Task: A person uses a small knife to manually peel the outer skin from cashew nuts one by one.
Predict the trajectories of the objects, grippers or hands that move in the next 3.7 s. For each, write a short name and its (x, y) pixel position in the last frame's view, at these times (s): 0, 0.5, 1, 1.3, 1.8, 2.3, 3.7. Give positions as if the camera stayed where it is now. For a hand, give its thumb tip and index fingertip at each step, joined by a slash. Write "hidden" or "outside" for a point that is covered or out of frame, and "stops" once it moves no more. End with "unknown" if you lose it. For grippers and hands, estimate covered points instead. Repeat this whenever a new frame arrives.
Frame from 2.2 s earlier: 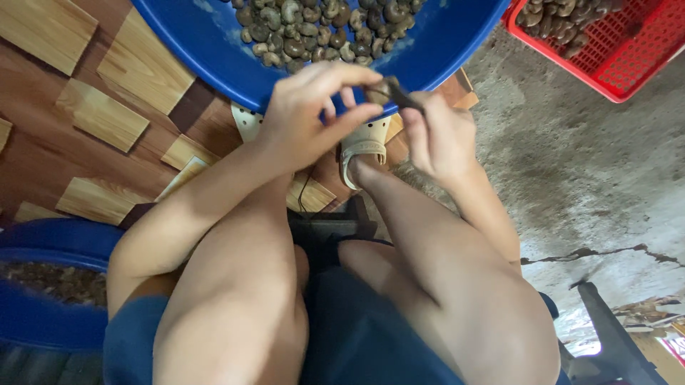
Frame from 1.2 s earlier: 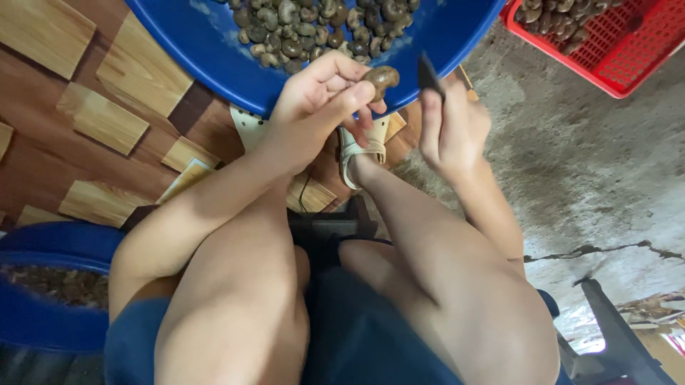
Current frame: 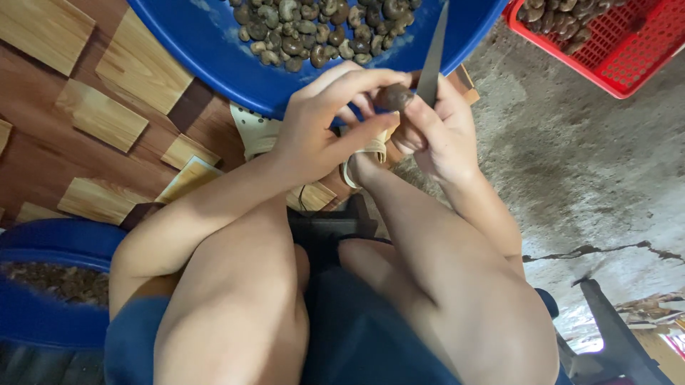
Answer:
small knife: (430, 75) (445, 98) (416, 108) (425, 123) (415, 131) (421, 132) (408, 148)
brown cashew nut: (393, 97) (383, 96) (389, 93) (396, 112) (400, 113) (400, 113) (391, 122)
left hand: (393, 123)/(400, 77) (382, 123)/(391, 80) (380, 116)/(396, 86) (390, 134)/(404, 95) (392, 126)/(397, 94) (392, 132)/(396, 97) (384, 146)/(393, 112)
right hand: (413, 102)/(399, 83) (429, 110)/(424, 93) (423, 115)/(417, 101) (433, 125)/(423, 116) (414, 133)/(412, 125) (423, 131)/(417, 128) (413, 154)/(412, 146)

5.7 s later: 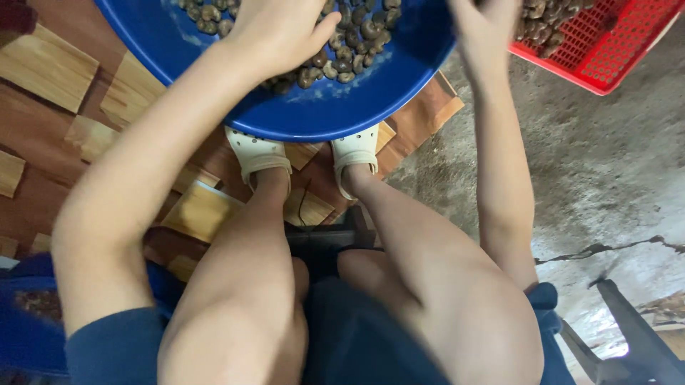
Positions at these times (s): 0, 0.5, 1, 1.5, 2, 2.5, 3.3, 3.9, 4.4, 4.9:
small knife: hidden hidden hidden (536, 20) (376, 40) (357, 83) (363, 85) (365, 107) (378, 98) (382, 104)
brown cashew nut: hidden hidden hidden hidden (325, 26) (335, 83) (331, 88) (338, 102) (345, 99) (345, 124)
left hand: (330, 18)/(322, 8) (268, 46)/(265, 40) (254, 42)/(252, 32) (282, 18)/(285, 1) (317, 32)/(317, 16) (335, 100)/(337, 66) (331, 109)/(321, 79) (336, 113)/(326, 85) (331, 110)/(336, 94) (345, 137)/(348, 130)

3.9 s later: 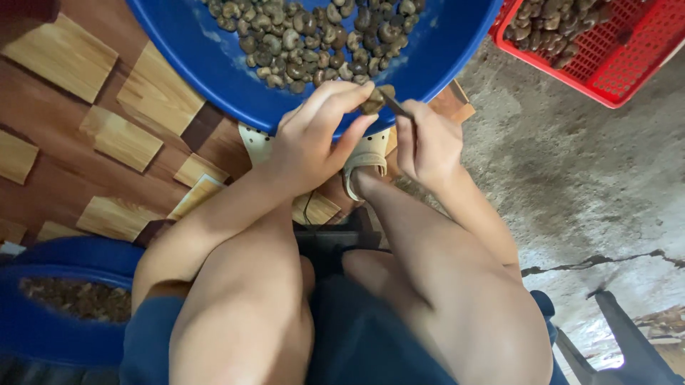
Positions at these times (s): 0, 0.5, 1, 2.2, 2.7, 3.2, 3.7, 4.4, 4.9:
small knife: (395, 106) (411, 97) (414, 104) (421, 107) (408, 92) (394, 91) (407, 98) (406, 98) (575, 54)
brown cashew nut: (377, 99) (379, 96) (375, 122) (374, 117) (379, 103) (369, 101) (376, 101) (390, 116) hidden
left hand: (372, 110)/(368, 81) (366, 107)/(369, 91) (379, 135)/(378, 128) (372, 130)/(354, 135) (376, 116)/(376, 87) (368, 112)/(361, 93) (368, 116)/(374, 100) (382, 138)/(390, 126) (276, 26)/(280, 1)
right hand: (408, 108)/(404, 97) (402, 103)/(407, 81) (390, 120)/(395, 107) (395, 122)/(403, 105) (384, 113)/(392, 100) (403, 113)/(397, 101) (414, 110)/(406, 98) (393, 116)/(387, 97) (604, 35)/(593, 12)

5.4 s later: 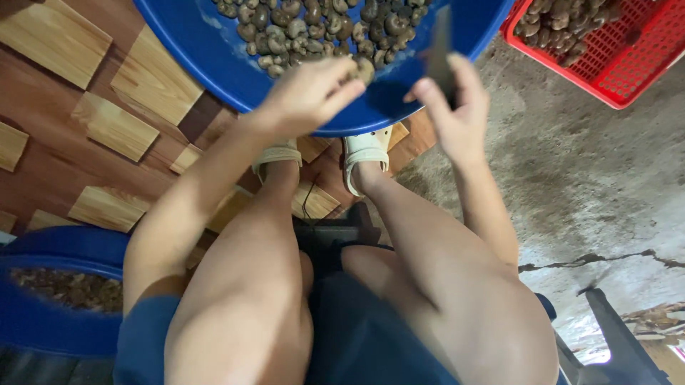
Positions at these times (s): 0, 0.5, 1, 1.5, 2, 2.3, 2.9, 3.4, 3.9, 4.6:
small knife: (441, 62) (423, 99) (414, 97) (407, 114) (405, 114) (409, 102) (424, 93) (423, 92) (409, 138) (449, 130)
brown cashew nut: (362, 72) (384, 112) (391, 115) (390, 120) (392, 119) (390, 110) (392, 113) (389, 110) (388, 121) (374, 121)
left hand: (355, 81)/(349, 84) (380, 124)/(376, 100) (387, 136)/(381, 110) (393, 130)/(378, 110) (389, 129)/(377, 103) (391, 132)/(382, 103) (392, 130)/(386, 100) (381, 125)/(388, 110) (384, 128)/(387, 136) (380, 142)/(377, 112)
right hand: (421, 81)/(431, 51) (420, 114)/(409, 98) (419, 124)/(418, 114) (416, 127)/(410, 121) (412, 127)/(406, 122) (417, 119)/(411, 113) (422, 114)/(418, 104) (421, 118)/(415, 109) (396, 137)/(401, 112) (418, 136)/(428, 119)

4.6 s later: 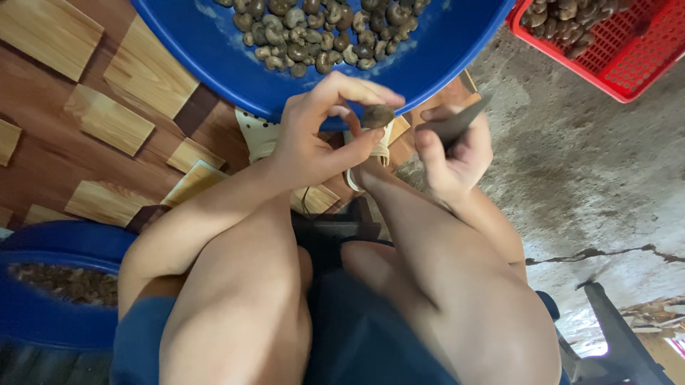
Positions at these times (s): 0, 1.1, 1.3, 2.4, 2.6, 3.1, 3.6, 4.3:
small knife: (454, 125) (420, 103) (420, 119) (426, 92) (429, 112) (410, 128) (437, 112) (427, 108)
brown cashew nut: (377, 117) (392, 108) (393, 108) (393, 110) (390, 106) (398, 109) (396, 118) (394, 130)
left hand: (382, 138)/(379, 107) (386, 131)/(379, 116) (386, 132)/(382, 114) (379, 115)/(380, 95) (385, 130)/(379, 117) (390, 124)/(380, 113) (388, 143)/(388, 129) (370, 141)/(401, 133)
right hand: (422, 131)/(433, 114) (432, 108)/(425, 106) (426, 119)/(423, 113) (434, 110)/(429, 101) (434, 120)/(435, 111) (418, 129)/(418, 123) (439, 119)/(435, 111) (425, 123)/(416, 117)

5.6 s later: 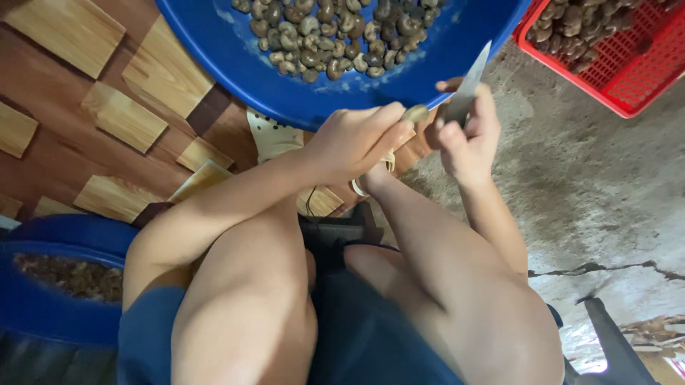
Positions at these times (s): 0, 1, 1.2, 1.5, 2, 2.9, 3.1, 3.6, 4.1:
small knife: (463, 96) (541, 33) (424, 80) (414, 95) (418, 102) (441, 112) (430, 114) (432, 114) (423, 113)
brown cashew nut: hidden hidden (356, 77) (379, 101) (381, 96) (388, 114) (395, 120) (398, 122) (398, 106)
left hand: (404, 135)/(392, 139) (305, 56)/(303, 42) (353, 79)/(363, 71) (371, 115)/(383, 94) (382, 119)/(386, 86) (389, 129)/(393, 96) (390, 130)/(400, 105) (395, 135)/(399, 108) (388, 133)/(398, 94)
right hand: (444, 117)/(443, 91) (507, 42)/(504, 43) (398, 92)/(410, 67) (385, 106)/(390, 83) (416, 111)/(412, 104) (422, 124)/(428, 99) (395, 129)/(409, 96) (403, 134)/(411, 119) (412, 124)/(420, 109)

